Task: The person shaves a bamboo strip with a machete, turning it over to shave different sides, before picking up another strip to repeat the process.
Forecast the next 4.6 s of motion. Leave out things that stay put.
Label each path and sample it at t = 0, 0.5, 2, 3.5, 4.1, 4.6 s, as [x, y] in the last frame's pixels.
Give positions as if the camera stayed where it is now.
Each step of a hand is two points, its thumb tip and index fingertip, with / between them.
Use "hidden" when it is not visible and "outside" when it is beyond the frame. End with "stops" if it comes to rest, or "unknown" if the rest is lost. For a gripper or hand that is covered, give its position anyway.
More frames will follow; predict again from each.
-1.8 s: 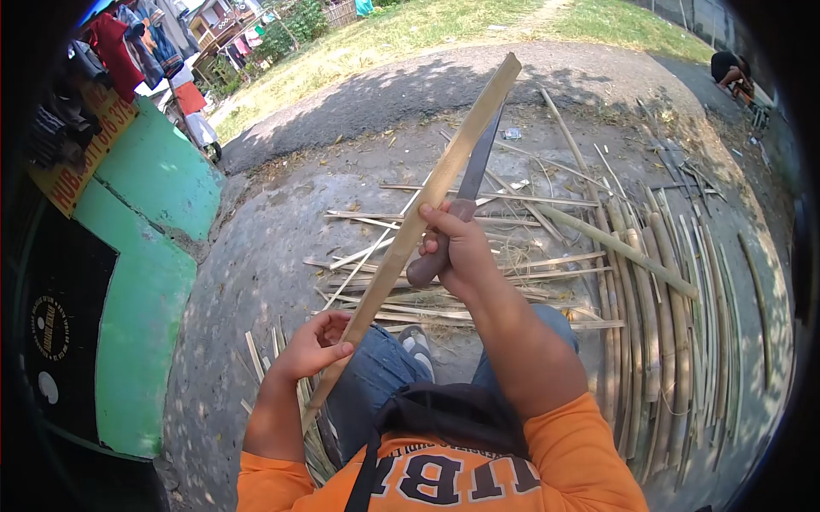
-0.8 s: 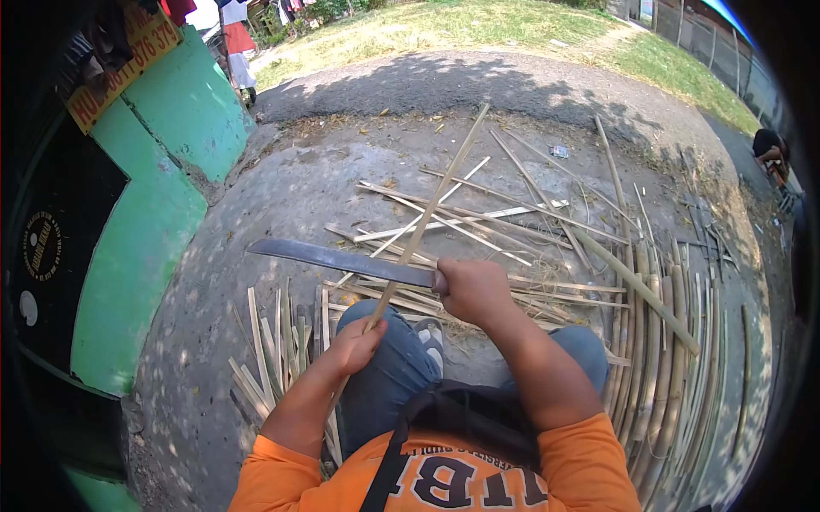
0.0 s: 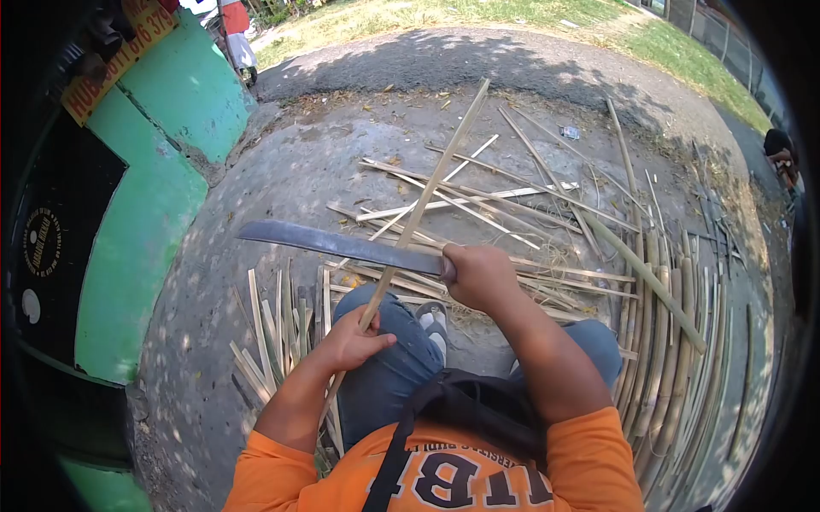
machete: [361, 250] [365, 257] [386, 239] [377, 255] [384, 240] [371, 274]
long bamboo strip: [409, 230] [411, 245] [412, 245] [414, 250] stops
left hand: [393, 340]/[375, 329] [380, 345]/[371, 331] stops
right hand: [453, 265]/[456, 263] [455, 263]/[459, 260] [469, 253]/[475, 254] [463, 260]/[469, 260] [470, 252]/[476, 253] [459, 270]/[464, 268]

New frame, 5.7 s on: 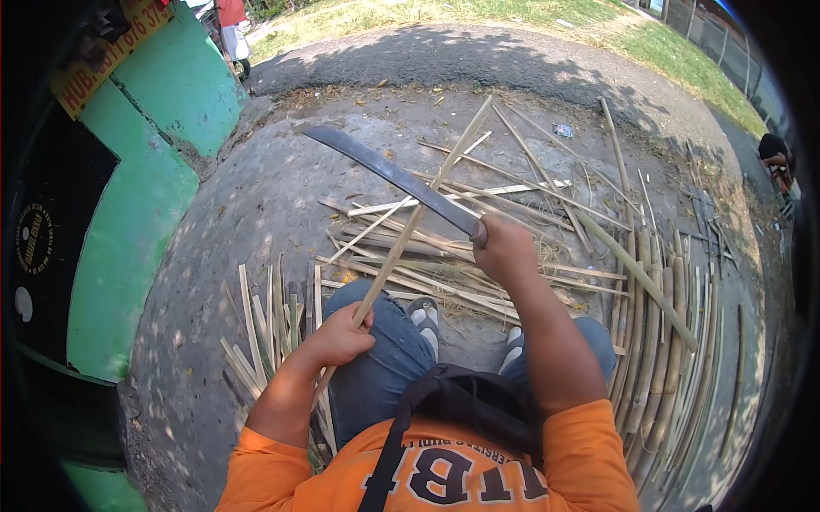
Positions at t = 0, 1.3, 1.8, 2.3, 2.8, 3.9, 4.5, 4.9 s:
machete: [413, 184] [441, 170] [388, 241] [377, 252] [474, 153] [383, 245] [460, 151] [436, 180]
long bamboo strip: [406, 234] [415, 240] [414, 239] [416, 238] [421, 245] [416, 236] [416, 233] [420, 241]
right hand: [479, 237]/[483, 233] [505, 220]/[509, 219] [478, 242]/[483, 239] [467, 256]/[471, 253] [522, 210]/[526, 212] [472, 251]/[475, 249] [525, 213]/[527, 211] [515, 218]/[520, 217]

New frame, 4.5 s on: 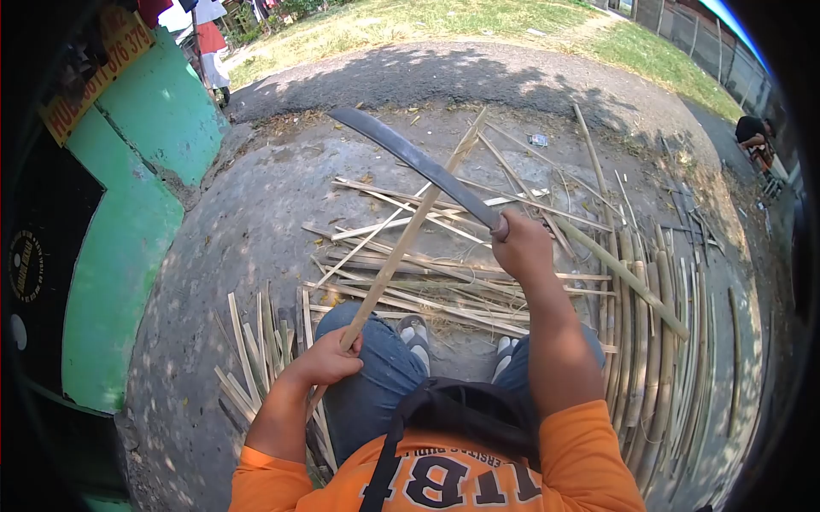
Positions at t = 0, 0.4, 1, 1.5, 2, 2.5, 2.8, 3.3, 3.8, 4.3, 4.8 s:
machete: [434, 172] [413, 201] [379, 275] [476, 154] [429, 203] [403, 208] [406, 233] [491, 146] [398, 235] [360, 289] [375, 266]
long bamboo strip: [397, 253] [401, 261] [408, 265] [413, 261] [410, 265] [406, 261] [411, 266] [414, 264] [401, 255] [395, 256] [393, 260]
right hand: [500, 225]/[502, 224] [491, 231]/[496, 230] [463, 262]/[467, 257] [518, 221]/[522, 218] [503, 232]/[507, 230] [479, 246]/[482, 242] [491, 243]/[493, 239] [518, 221]/[524, 218] [486, 247]/[489, 243] [451, 281]/[450, 278] [459, 262]/[460, 259]

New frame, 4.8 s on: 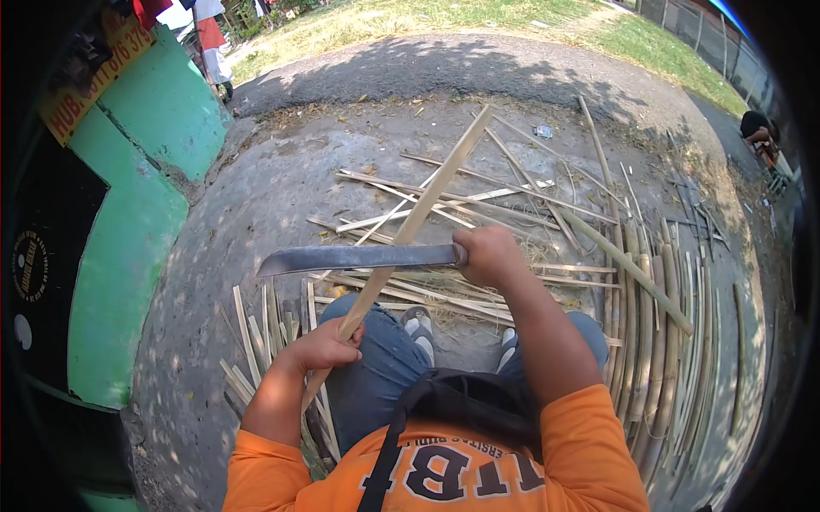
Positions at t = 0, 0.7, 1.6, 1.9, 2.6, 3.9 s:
machete: [378, 256] [394, 195] [368, 221] [386, 233] [404, 199] [398, 204]
right hand: [463, 252]/[463, 248] [471, 235]/[473, 234] [447, 255]/[449, 250] [467, 241]/[471, 241] [476, 233]/[480, 232] [476, 232]/[480, 231]

